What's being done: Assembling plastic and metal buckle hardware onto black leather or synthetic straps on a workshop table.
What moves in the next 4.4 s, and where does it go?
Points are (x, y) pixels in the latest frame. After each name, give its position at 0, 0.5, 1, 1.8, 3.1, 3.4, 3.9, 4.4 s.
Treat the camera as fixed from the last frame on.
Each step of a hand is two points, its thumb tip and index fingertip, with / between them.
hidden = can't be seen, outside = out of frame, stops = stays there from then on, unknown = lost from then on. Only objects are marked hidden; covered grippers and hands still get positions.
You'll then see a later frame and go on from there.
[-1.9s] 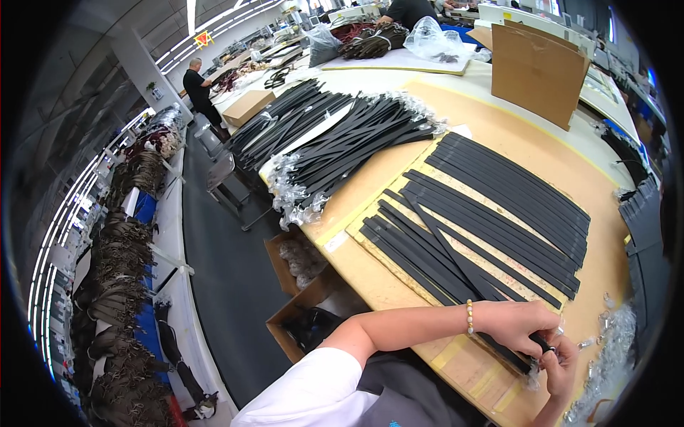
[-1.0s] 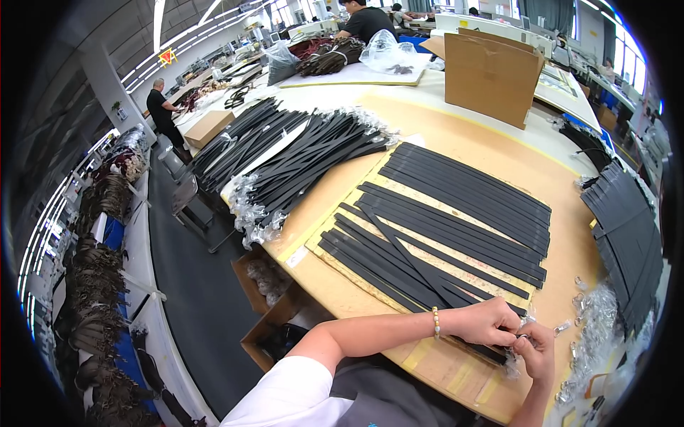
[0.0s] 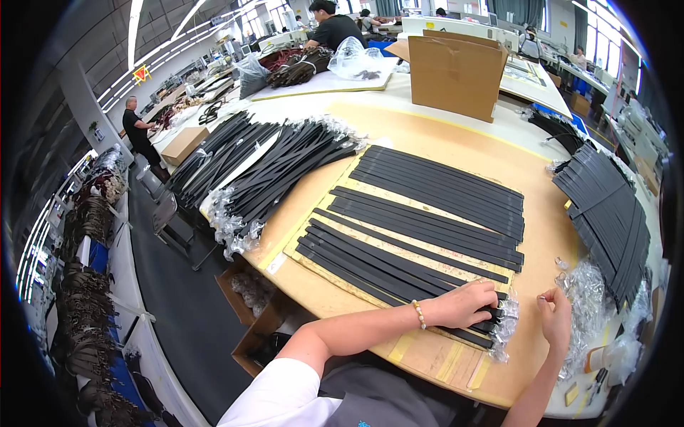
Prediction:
black strap: (411, 249) (418, 248) (416, 246) (401, 259) (410, 262) (408, 257) (416, 266) (421, 276)
plastic-wrapped metal clasp: (544, 300) (539, 285) (531, 289) (521, 306) (514, 319) (506, 313) (507, 303) (509, 307)
left hand: (488, 317)/(491, 306) (482, 271)/(481, 266) (487, 269)/(484, 263) (498, 306)/(502, 294) (498, 320)/(497, 310) (495, 320)/(498, 310) (493, 316)/(499, 303) (490, 317)/(494, 306)
right hand: (544, 301)/(548, 299) (539, 284)/(534, 277) (530, 289)/(529, 288) (525, 299)/(528, 298) (518, 314)/(522, 309) (508, 317)/(508, 313) (504, 312)/(503, 314) (505, 311)/(501, 315)

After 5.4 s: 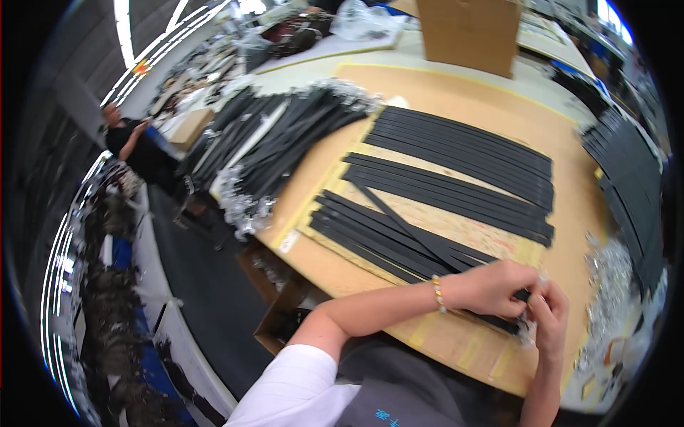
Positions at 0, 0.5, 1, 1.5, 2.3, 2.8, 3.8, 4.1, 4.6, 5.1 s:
black strap: (425, 246) (426, 241) (431, 238) (432, 236) (435, 234) (429, 229) (420, 226) stops
black strap: hidden hidden hidden hidden hidden (464, 212) (436, 210) (436, 214) (427, 219) (421, 223)
plastic-wrapped metal clasp: hidden hidden hidden hidden hidden hidden (576, 273) (574, 268) (577, 271) (549, 270)
left hand: (520, 304)/(527, 292) (521, 304)/(525, 293) (518, 305)/(524, 297) (521, 309)/(522, 297) (524, 293)/(525, 281) (509, 268)/(510, 257) (516, 247)/(516, 239) (520, 246)/(523, 235) (517, 255)/(518, 240) (525, 266)/(529, 254)
right hand: (533, 296)/(533, 300) (538, 293)/(540, 300) (534, 299)/(529, 304) (533, 300)/(532, 309) (541, 288)/(544, 291) (546, 277)/(545, 273) (587, 274)/(585, 267) (579, 278)/(581, 271) (577, 274)/(580, 277) (559, 270)/(559, 267)

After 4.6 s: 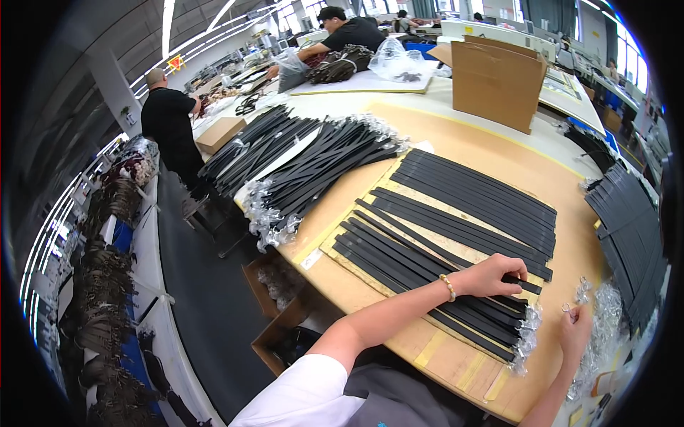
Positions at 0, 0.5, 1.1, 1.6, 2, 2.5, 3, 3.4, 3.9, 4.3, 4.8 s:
black strap: (444, 254) (439, 257) (463, 269) (469, 278) (474, 278) (464, 281) (458, 281) (456, 281) (448, 273) (434, 264) (436, 265)
plastic-wrapped metal clasp: (570, 312) (544, 306) (538, 308) (528, 316) (524, 327) (521, 329) (523, 322) (522, 323) (525, 322) stops
left hand: (517, 291)/(519, 279) (524, 301)/(528, 291) (517, 307)/(523, 296) (519, 319)/(525, 309) (516, 326)/(524, 319) (515, 333)/(524, 320) (510, 328)/(517, 315) (510, 328)/(517, 317) (512, 326)/(518, 317) (514, 331)/(519, 324) (511, 333)/(516, 324)
right hand: (570, 315)/(572, 317) (553, 306)/(553, 304) (543, 312)/(545, 307) (537, 320)/(538, 313) (534, 328)/(534, 318) (516, 330)/(517, 329) (521, 324)/(520, 329) (519, 325)/(519, 332) (517, 324)/(518, 331) (526, 327)/(526, 334) (524, 329)/(518, 335)

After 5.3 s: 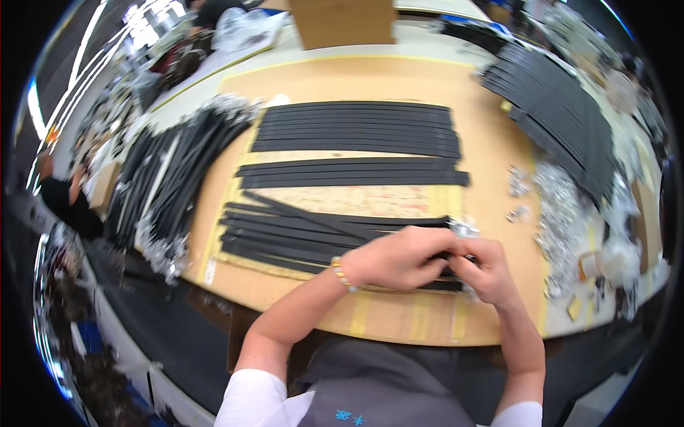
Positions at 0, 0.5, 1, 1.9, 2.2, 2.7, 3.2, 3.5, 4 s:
black strap: (337, 227) (366, 204) (351, 205) stops
black strap: (353, 183) (353, 183) (353, 183) (361, 193) (359, 206) (356, 215) (369, 223) (359, 221) (361, 221)
plastic-wrapped metal clasp: (462, 254) (472, 219) (469, 217) (469, 217) hidden hidden hidden hidden hidden
plastic-wrapped metal clasp: (517, 215) (517, 215) (499, 213) (493, 212) (489, 222) (488, 231) (473, 242) (462, 242) (466, 246)
left hand: (442, 265)/(459, 253) (426, 217)/(431, 210) (437, 194)/(434, 188) (454, 207)/(457, 191) (452, 228)/(457, 213) (453, 238)/(458, 223) (460, 250)/(466, 236) (451, 248)/(456, 236) (452, 251)/(461, 242)
right hand: (455, 259)/(455, 262) (483, 222)/(484, 217) (508, 216)/(507, 211) (500, 209)/(495, 205) (498, 218)/(493, 212) (495, 225)/(490, 218) (483, 237)/(480, 231) (478, 244)/(469, 231) (476, 252)/(469, 240)

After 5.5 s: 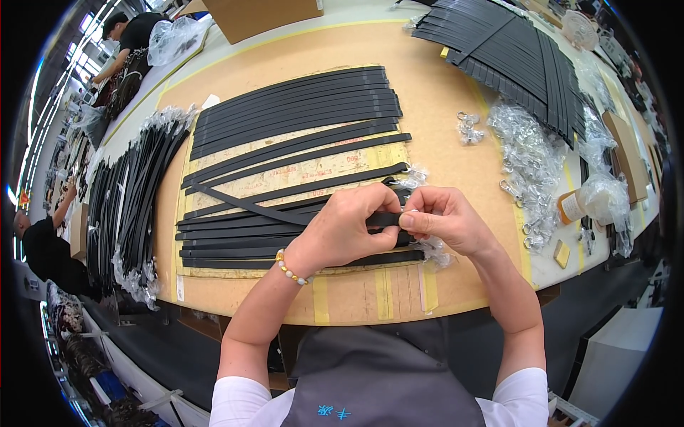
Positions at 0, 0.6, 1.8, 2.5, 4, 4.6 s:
black strap: (289, 218) (274, 220) (270, 216) (276, 211) hidden hidden
bundle of black straps with clasps: (283, 241) (283, 241) (283, 241) (283, 241) (272, 234) (286, 304)
plastic-wrapped metal clasp: (409, 215) (415, 216) (412, 220) (410, 198) hidden hidden
left hand: (394, 228)/(392, 210) (402, 234)/(403, 218) (405, 243)/(399, 225) (261, 197)/(255, 196) (205, 291)/(185, 281) (229, 331)/(216, 308)
right hand: (404, 217)/(408, 221) (408, 222)/(414, 225) (410, 226)/(432, 238) (407, 187)/(418, 187) (237, 268)/(229, 218) (261, 352)/(234, 327)

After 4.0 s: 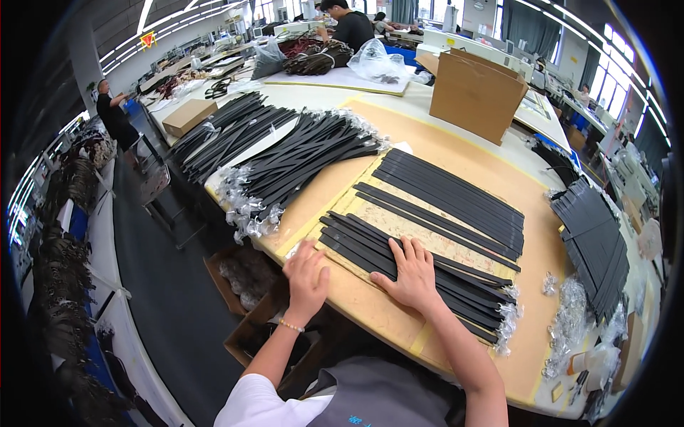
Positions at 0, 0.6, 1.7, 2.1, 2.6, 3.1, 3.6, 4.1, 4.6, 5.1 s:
bundle of black straps with clasps: (408, 272) (381, 325) (495, 173) (459, 187) (428, 279) (428, 269) (435, 277) (436, 280) (442, 276) (442, 276)
small bunch of wrapped metal clasps: (549, 284) (549, 284) (549, 284) (549, 284) (549, 284) (549, 284) (549, 284) (549, 284) (546, 284) (530, 330)
left hand: (330, 270)/(321, 250) (328, 312)/(316, 288) (440, 276)/(421, 195) (450, 225)/(435, 147) (407, 271)/(425, 259) (392, 254)/(413, 245) (465, 297)/(475, 270) (466, 311)/(480, 281) (468, 301)/(483, 275) (466, 305)/(482, 278)
right hand: (375, 276)/(396, 240) (347, 345)/(345, 313) (467, 163)/(465, 173) (546, 157)/(522, 142) (484, 284)/(478, 276) (509, 291)/(513, 288) (520, 293)/(522, 290) (523, 293)/(515, 283) (546, 280)/(552, 274) (551, 350)/(572, 341)

